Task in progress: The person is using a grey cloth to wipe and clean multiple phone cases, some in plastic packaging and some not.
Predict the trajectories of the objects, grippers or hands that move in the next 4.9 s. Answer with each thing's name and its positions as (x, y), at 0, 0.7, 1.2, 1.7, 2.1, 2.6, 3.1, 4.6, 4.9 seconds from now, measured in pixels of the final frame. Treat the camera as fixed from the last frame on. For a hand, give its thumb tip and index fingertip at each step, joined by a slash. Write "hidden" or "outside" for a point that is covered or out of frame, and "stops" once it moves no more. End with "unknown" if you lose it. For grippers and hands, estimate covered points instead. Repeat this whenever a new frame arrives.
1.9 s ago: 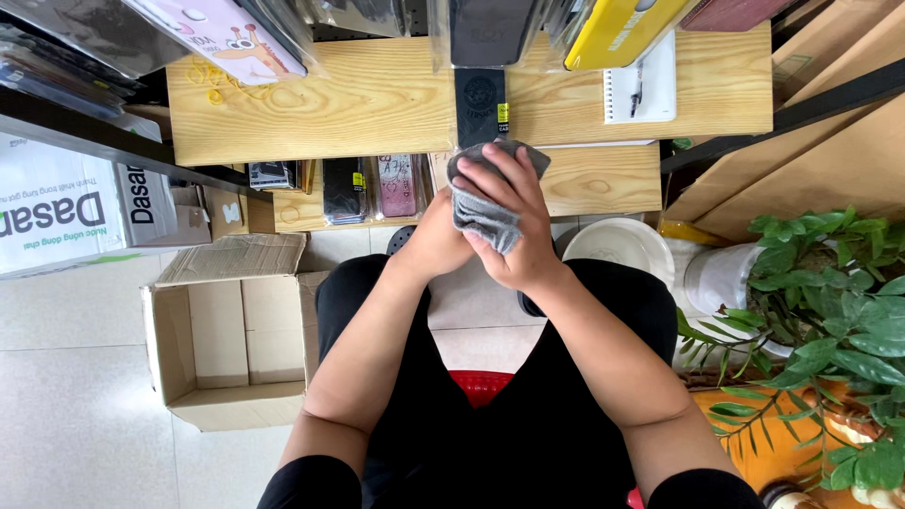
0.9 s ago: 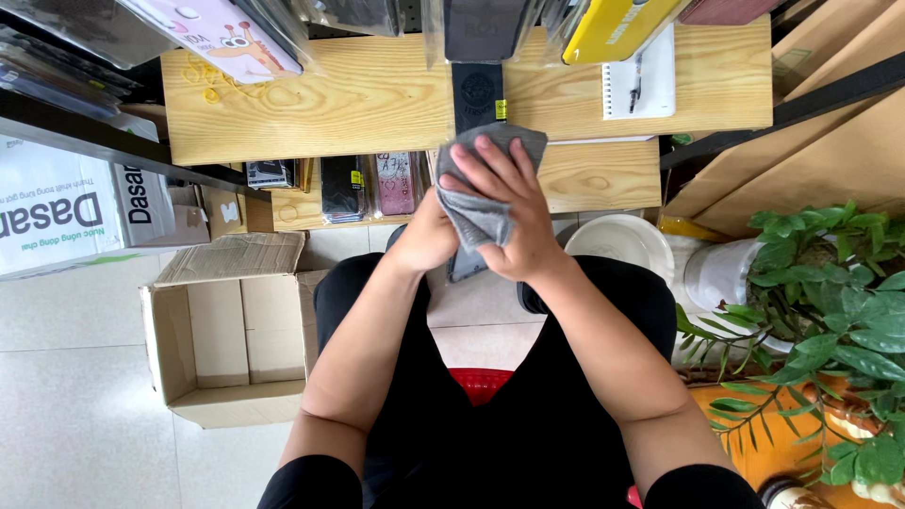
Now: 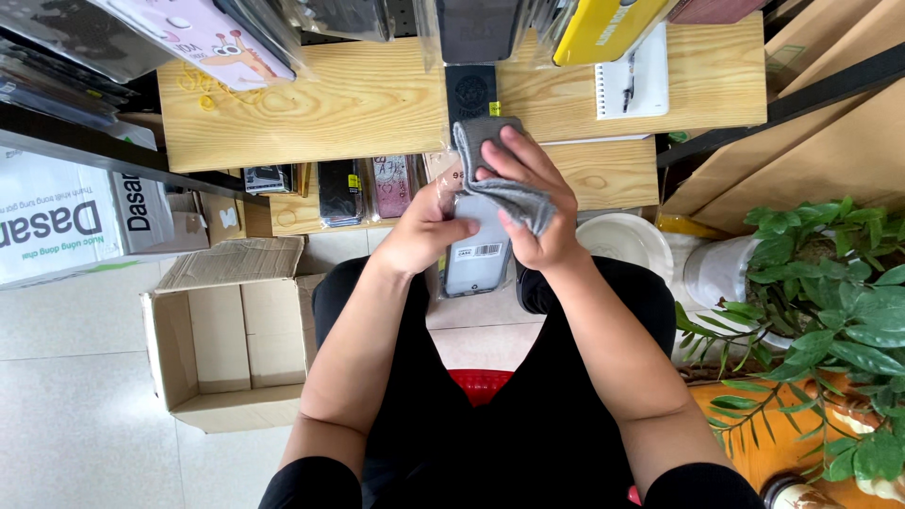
grey cloth: (501, 177) (531, 162) (508, 168) (539, 149) (477, 199) (512, 170) (486, 194) (489, 171) (516, 157)
teal phone case in plastic sleeve: (477, 245) (474, 234) (479, 239) (478, 228) (458, 264) (457, 261) (456, 258) (466, 236) (469, 231)
left hand: (476, 226)/(487, 159) (476, 225)/(472, 131) (485, 227)/(486, 145) (475, 218)/(488, 132) (475, 224)/(498, 160) (483, 232)/(519, 172) (472, 214)/(498, 170) (474, 192)/(470, 139) (466, 195)/(464, 140)
right hand: (503, 208)/(477, 173) (555, 145)/(538, 144) (499, 192)/(496, 134) (558, 131)/(549, 120) (459, 216)/(436, 174) (506, 162)/(489, 136) (484, 220)/(463, 159) (481, 186)/(467, 151) (522, 166)/(502, 137)

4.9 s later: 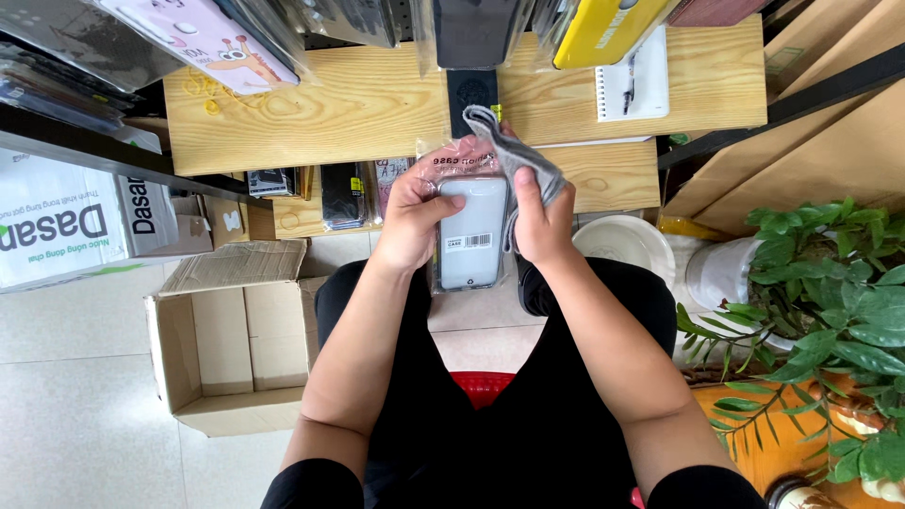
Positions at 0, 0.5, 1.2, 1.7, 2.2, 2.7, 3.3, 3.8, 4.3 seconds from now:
grey cloth: (518, 158) (539, 151) (521, 162) (503, 176) (482, 169) (437, 216) (463, 225) (458, 249) (465, 270)
teal phone case in plastic sleeve: (471, 232) (469, 228) (477, 236) (452, 173) (457, 177) (418, 135) (360, 138) (410, 148) (443, 165)
left hand: (468, 196)/(465, 142) (466, 206)/(468, 132) (468, 222)/(475, 130) (446, 154)/(450, 139) (448, 157)/(466, 139) (374, 143)/(438, 117) (311, 131)/(363, 83) (361, 141)/(412, 102) (429, 154)/(440, 131)
right hand: (523, 167)/(503, 139) (571, 145)/(549, 140) (537, 139)/(543, 154) (536, 139)/(502, 125) (466, 203)/(470, 145) (409, 278)/(388, 224) (467, 203)/(452, 195) (435, 235)/(437, 242) (451, 280)/(474, 286)

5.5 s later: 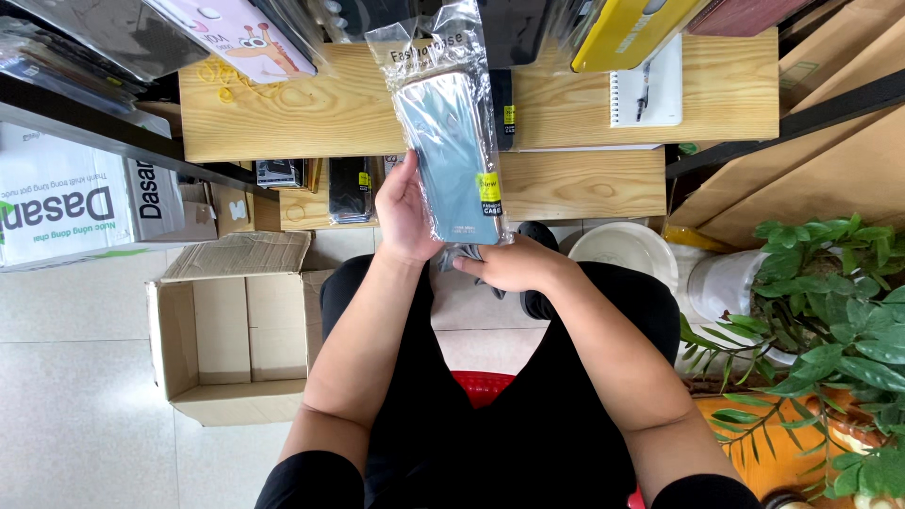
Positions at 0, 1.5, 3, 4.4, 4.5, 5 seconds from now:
grey cloth: (464, 259) (574, 159) (563, 134) (591, 131) (585, 127) (583, 128)
teal phone case in plastic sleeve: (451, 156) (492, 112) (496, 97) stops
left hand: (405, 149)/(443, 142) (459, 97)/(455, 78) (485, 107)/(509, 110) (451, 194)/(456, 212) (454, 197)/(454, 213) (466, 203)/(459, 214)
right hand: (443, 254)/(464, 252) (584, 142)/(610, 183) (584, 168)/(589, 117) (646, 102)/(632, 93) (638, 97)/(621, 89) (632, 97)/(616, 91)

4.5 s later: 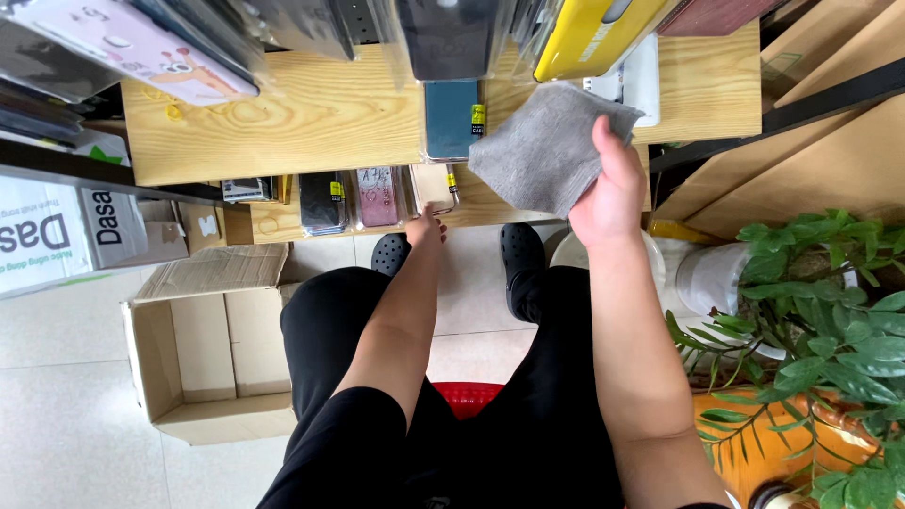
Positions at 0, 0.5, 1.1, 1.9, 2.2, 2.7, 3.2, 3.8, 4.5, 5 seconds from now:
grey cloth: (549, 147) (547, 147) (572, 139) (483, 162) (482, 174) (418, 227) (491, 217) (499, 192) (420, 238) (480, 231)
beige phone case in plastic sleeve: (431, 185) (446, 198) (513, 317) (431, 204) (413, 192) (383, 171) (357, 181) (460, 291) (389, 177) (356, 200)
left hand: (431, 204)/(432, 219) (442, 211)/(436, 222) (477, 299)/(455, 235) (470, 236)/(448, 134) (474, 262)/(475, 153) (336, 169)/(379, 123) (372, 179)/(343, 110) (480, 240)/(486, 162) (353, 166)/(400, 139) (349, 159)/(343, 98)
right hand: (602, 115)/(585, 105) (596, 114)/(580, 106) (591, 122)/(573, 125) (469, 203)/(484, 150) (458, 223)/(457, 160) (401, 285)/(373, 234) (533, 198)/(491, 163) (483, 245)/(471, 165) (422, 304)/(379, 254) (514, 220)/(471, 189)

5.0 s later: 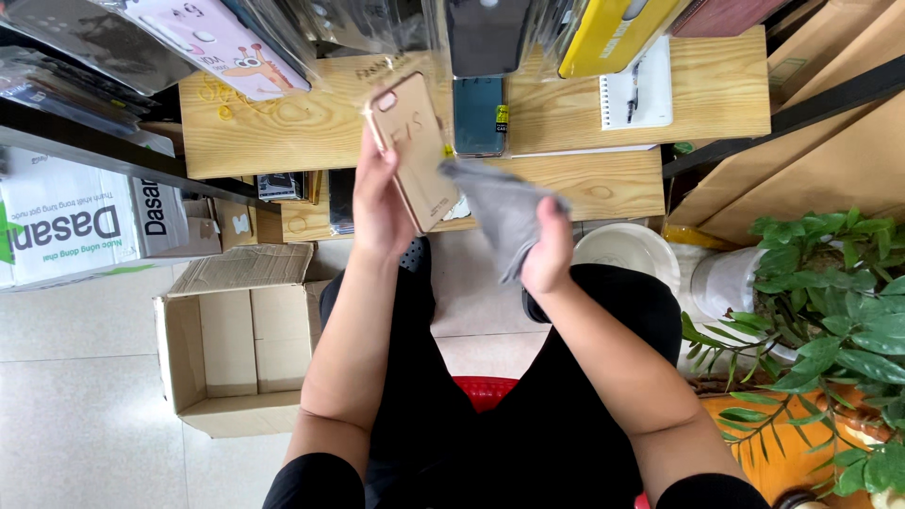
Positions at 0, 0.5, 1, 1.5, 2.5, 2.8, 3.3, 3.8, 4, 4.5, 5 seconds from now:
grey cloth: (506, 209) (536, 172) (491, 196) (509, 192) (498, 202) (543, 171) (509, 193) (513, 188) (541, 158) (551, 159) (519, 173)
beige phone case in plastic sleeve: (416, 151) (488, 192) (423, 164) (409, 145) (408, 142) (449, 154) (432, 150) (441, 151) (458, 160) (463, 159) (466, 188)
left hand: (392, 140)/(386, 91) (481, 186)/(497, 151) (388, 153)/(408, 124) (387, 149)/(382, 114) (423, 154)/(414, 125) (465, 169)/(458, 140) (446, 159)/(437, 130) (454, 160)/(444, 131) (481, 174)/(474, 146) (479, 179)/(480, 156) (499, 205)/(504, 198)
right hand: (538, 198)/(499, 171) (557, 176)/(523, 126) (495, 193)/(467, 179) (539, 176)/(507, 157) (500, 201)/(499, 171) (545, 169)/(535, 125) (502, 183)/(498, 163) (504, 174)/(495, 169) (534, 152)/(530, 145) (543, 190)/(525, 150) (523, 197)/(516, 141)

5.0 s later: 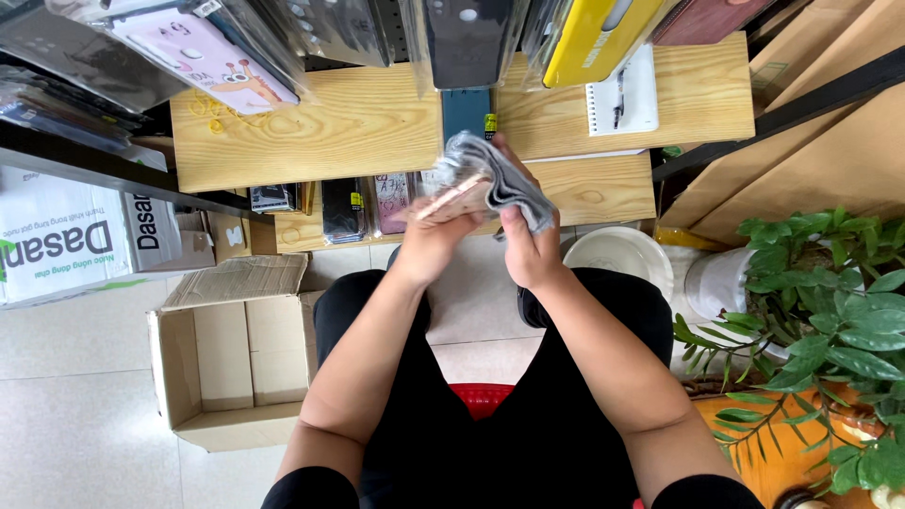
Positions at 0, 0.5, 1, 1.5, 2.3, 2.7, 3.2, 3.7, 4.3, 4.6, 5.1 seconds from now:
grey cloth: (502, 181) (511, 205) (477, 199) (483, 191) (522, 179) (470, 200) (472, 200) (490, 182) (472, 195) (474, 198) (535, 169)
beige phone case in plastic sleeve: (452, 197) (418, 167) (457, 255) (458, 242) (470, 217) (469, 272) (462, 272) (472, 257) (462, 265) (466, 271) (466, 244)
left hand: (486, 212)/(491, 205) (425, 187)/(420, 156) (469, 203)/(480, 190) (468, 205)/(488, 184) (481, 203)/(487, 173) (476, 215)/(484, 169) (465, 225)/(480, 183) (474, 229)/(479, 168) (469, 223)/(474, 174) (475, 226)/(482, 189) (463, 214)/(465, 152)
right hand: (507, 204)/(499, 150) (505, 158)/(511, 170) (461, 243)/(453, 191) (466, 221)/(465, 168) (529, 152)/(513, 150) (449, 251)/(433, 202) (450, 252)/(429, 201) (480, 214)/(466, 175) (463, 228)/(450, 188) (454, 233)/(438, 195) (558, 161)/(547, 156)

